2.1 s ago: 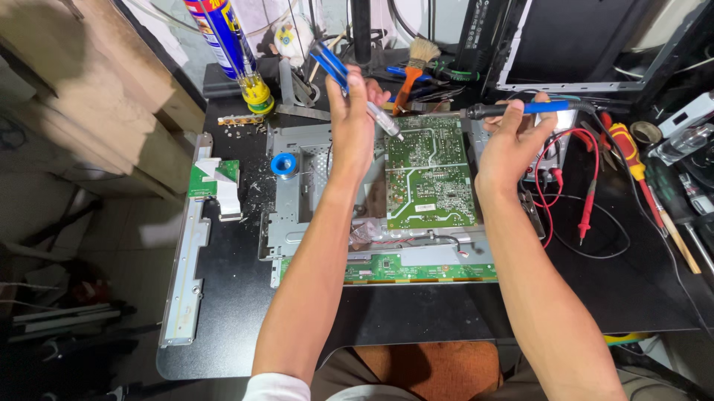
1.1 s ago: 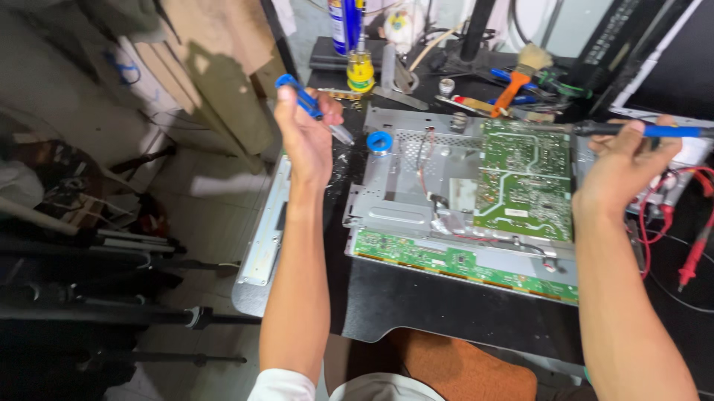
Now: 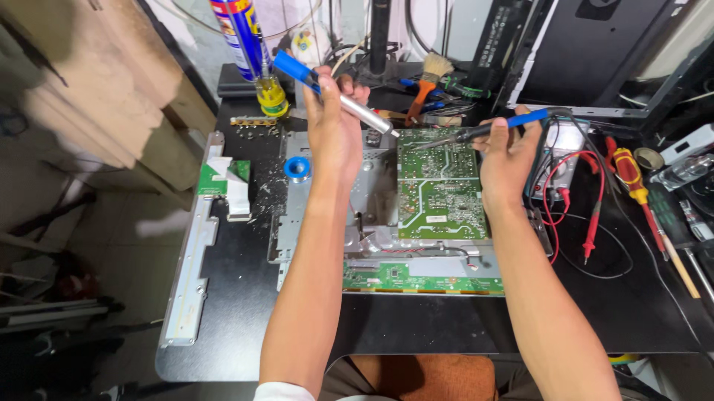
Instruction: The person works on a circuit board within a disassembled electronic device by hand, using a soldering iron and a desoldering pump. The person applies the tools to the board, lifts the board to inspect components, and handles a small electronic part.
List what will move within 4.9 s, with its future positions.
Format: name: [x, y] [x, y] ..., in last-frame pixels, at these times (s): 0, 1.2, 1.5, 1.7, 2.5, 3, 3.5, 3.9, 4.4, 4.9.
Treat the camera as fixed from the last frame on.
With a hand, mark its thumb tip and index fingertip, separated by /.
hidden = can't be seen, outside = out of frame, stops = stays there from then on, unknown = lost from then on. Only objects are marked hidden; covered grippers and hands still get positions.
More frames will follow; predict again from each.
blue and silver desoldering pump: [338, 98] [358, 111] [360, 111] [365, 110] [374, 109] [359, 89] [241, 139] [204, 153] [209, 155] [329, 158]
blue-handled soldering iron: [489, 129] [482, 130] [482, 130] [482, 130] [484, 130] [510, 125] [513, 124] [511, 121] [510, 124] [504, 123]
left hand: [325, 79]/[330, 71] [354, 95]/[355, 94] [355, 95]/[355, 93] [363, 94]/[364, 94] [377, 96]/[376, 94] [353, 75]/[365, 65] [169, 120]/[235, 132] [180, 138]/[202, 143] [190, 142]/[202, 144] [352, 164]/[332, 162]
right hand: [499, 121]/[518, 108] [497, 121]/[516, 107] [497, 122]/[515, 107] [497, 121]/[515, 108] [498, 122]/[516, 108] [530, 122]/[554, 111] [531, 120]/[553, 111] [532, 122]/[554, 109] [524, 119]/[545, 109] [521, 122]/[537, 120]

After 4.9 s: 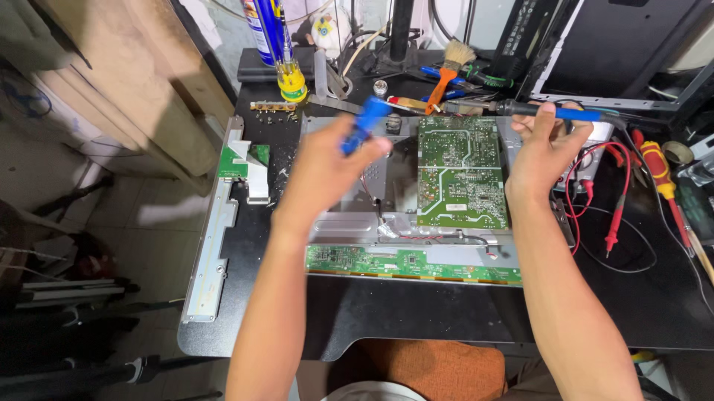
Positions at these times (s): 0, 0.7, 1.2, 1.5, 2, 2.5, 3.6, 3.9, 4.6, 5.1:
blue and silver desoldering pump: [355, 139] [401, 143] [396, 152] [399, 157] [394, 143] [391, 152] stops
blue-handled soldering iron: [530, 109] [534, 111] [531, 104] [528, 98] [552, 83] [564, 78] [542, 94] [539, 92] stops
green power circuit board: [461, 172] [461, 172] [461, 172] [461, 171] [468, 147] [472, 149] [458, 163] stops
left hand: [378, 145]/[358, 143] [424, 141]/[403, 138] [417, 150]/[415, 151] [423, 156]/[414, 146] [424, 133]/[418, 116] [419, 135]/[420, 116] [402, 139]/[410, 134] [401, 146]/[406, 135] [406, 143]/[413, 128] [407, 144]/[415, 126]
right hand: [549, 108]/[565, 106] [550, 108]/[567, 106] [548, 103]/[552, 107] [536, 101]/[535, 89] [504, 113]/[544, 83] [506, 116]/[554, 98] [497, 127]/[534, 105] [496, 128]/[533, 101] [494, 129]/[530, 105] [493, 127]/[531, 98]

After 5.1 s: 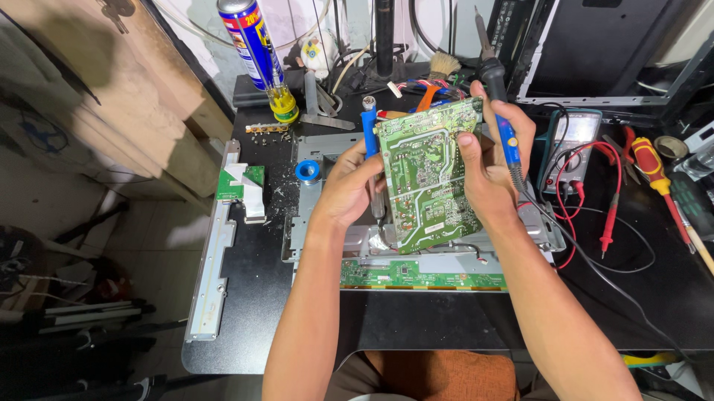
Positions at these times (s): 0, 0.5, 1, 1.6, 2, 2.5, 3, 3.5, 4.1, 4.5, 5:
blue and silver desoldering pump: [373, 167] [369, 161] [365, 160] [367, 160] [368, 162] [369, 163] [367, 163] [376, 168] [350, 157] [271, 147] [237, 162]
blue-handled soldering iron: [498, 98] [498, 98] [509, 100] [515, 96] [516, 96] [520, 96] [521, 94] [496, 104] [485, 116] [475, 110] [485, 105]
green power circuit board: [431, 175] [430, 172] [438, 163] [438, 165] [438, 165] [440, 165] [443, 161] [445, 170] [446, 178] [436, 186] [436, 186]
left hand: [385, 156]/[392, 138] [387, 148]/[389, 139] [394, 148]/[392, 130] [400, 141]/[387, 138] [394, 142]/[385, 142] [398, 144]/[387, 141] [397, 144]/[390, 136] [399, 157]/[393, 140] [372, 135]/[372, 135] [260, 120]/[267, 106] [272, 145]/[259, 136]
right hand: [463, 135]/[496, 105] [463, 131]/[493, 107] [468, 122]/[492, 84] [472, 128]/[508, 108] [472, 129]/[509, 109] [473, 128]/[512, 108] [474, 126]/[511, 96] [466, 132]/[490, 94] [463, 137]/[479, 108] [470, 123]/[474, 100] [485, 117]/[487, 104]

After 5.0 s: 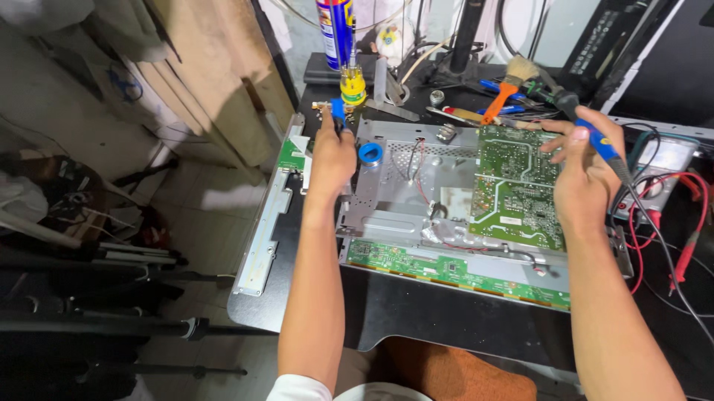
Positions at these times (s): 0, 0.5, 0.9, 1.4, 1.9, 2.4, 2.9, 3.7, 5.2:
blue and silver desoldering pump: [339, 131] [348, 148] [387, 134] [451, 160] [414, 162] [450, 167] stops
blue-handled soldering iron: [580, 117] [582, 119] [580, 122] [509, 134] [557, 122] [548, 129] [541, 134] [598, 116] [578, 132]
blue solder wire spool: [370, 154] [369, 157] [413, 143] [481, 164] [518, 140] [500, 148] [462, 142] [439, 130] [449, 118]
left hand: [348, 126]/[335, 116] [369, 153]/[348, 148] [405, 138]/[393, 136] [471, 163]/[461, 162] [420, 156]/[413, 155] [490, 147]/[497, 134] [461, 142]/[461, 125] [457, 137]/[456, 129] [461, 124]/[461, 115]
right hand: [579, 129]/[582, 117] [588, 129]/[588, 113] [554, 137]/[566, 129] [472, 181]/[499, 156] [504, 153]/[544, 135] [495, 162]/[534, 138] [507, 153]/[532, 145] [603, 121]/[604, 101] [602, 121]/[644, 115]

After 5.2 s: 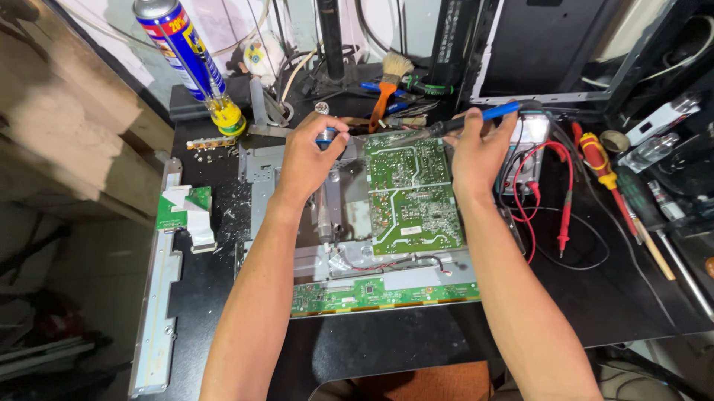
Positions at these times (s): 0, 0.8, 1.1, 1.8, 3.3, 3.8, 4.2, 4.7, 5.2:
right hand: [473, 111]/[507, 99] [470, 116]/[501, 104] [471, 116]/[503, 104] [469, 120]/[507, 105] [466, 117]/[504, 99] [458, 111]/[495, 91] stops

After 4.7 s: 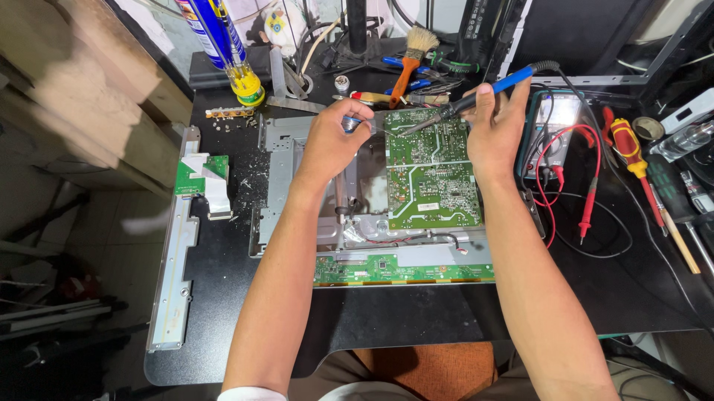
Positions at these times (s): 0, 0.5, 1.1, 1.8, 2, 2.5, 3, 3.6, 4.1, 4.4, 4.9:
blue-handled soldering iron: [471, 100] [471, 100] [471, 99] [469, 101] [469, 100] [469, 100] [471, 100] [478, 96] [485, 99] [485, 101] [486, 105]
blue solder wire spool: [350, 124] [352, 124] [352, 124] [351, 122] [351, 122] [354, 125] [358, 125] [307, 113] [278, 154] [277, 158] [274, 163]
left hand: [368, 126]/[368, 115] [368, 126]/[369, 114] [370, 126]/[369, 115] [369, 125]/[370, 115] [367, 126]/[368, 115] [370, 126]/[370, 116] [373, 126]/[373, 115] [318, 123]/[309, 96] [275, 150]/[265, 133] [272, 155]/[258, 141] [355, 167]/[328, 163]
right hand: [485, 87]/[523, 64] [484, 85]/[523, 64] [486, 85]/[525, 66] [483, 87]/[520, 66] [482, 86]/[520, 65] [482, 86]/[519, 65] [483, 85]/[523, 63] [494, 86]/[537, 68] [502, 89]/[548, 70] [502, 91]/[547, 73] [502, 95]/[553, 73]

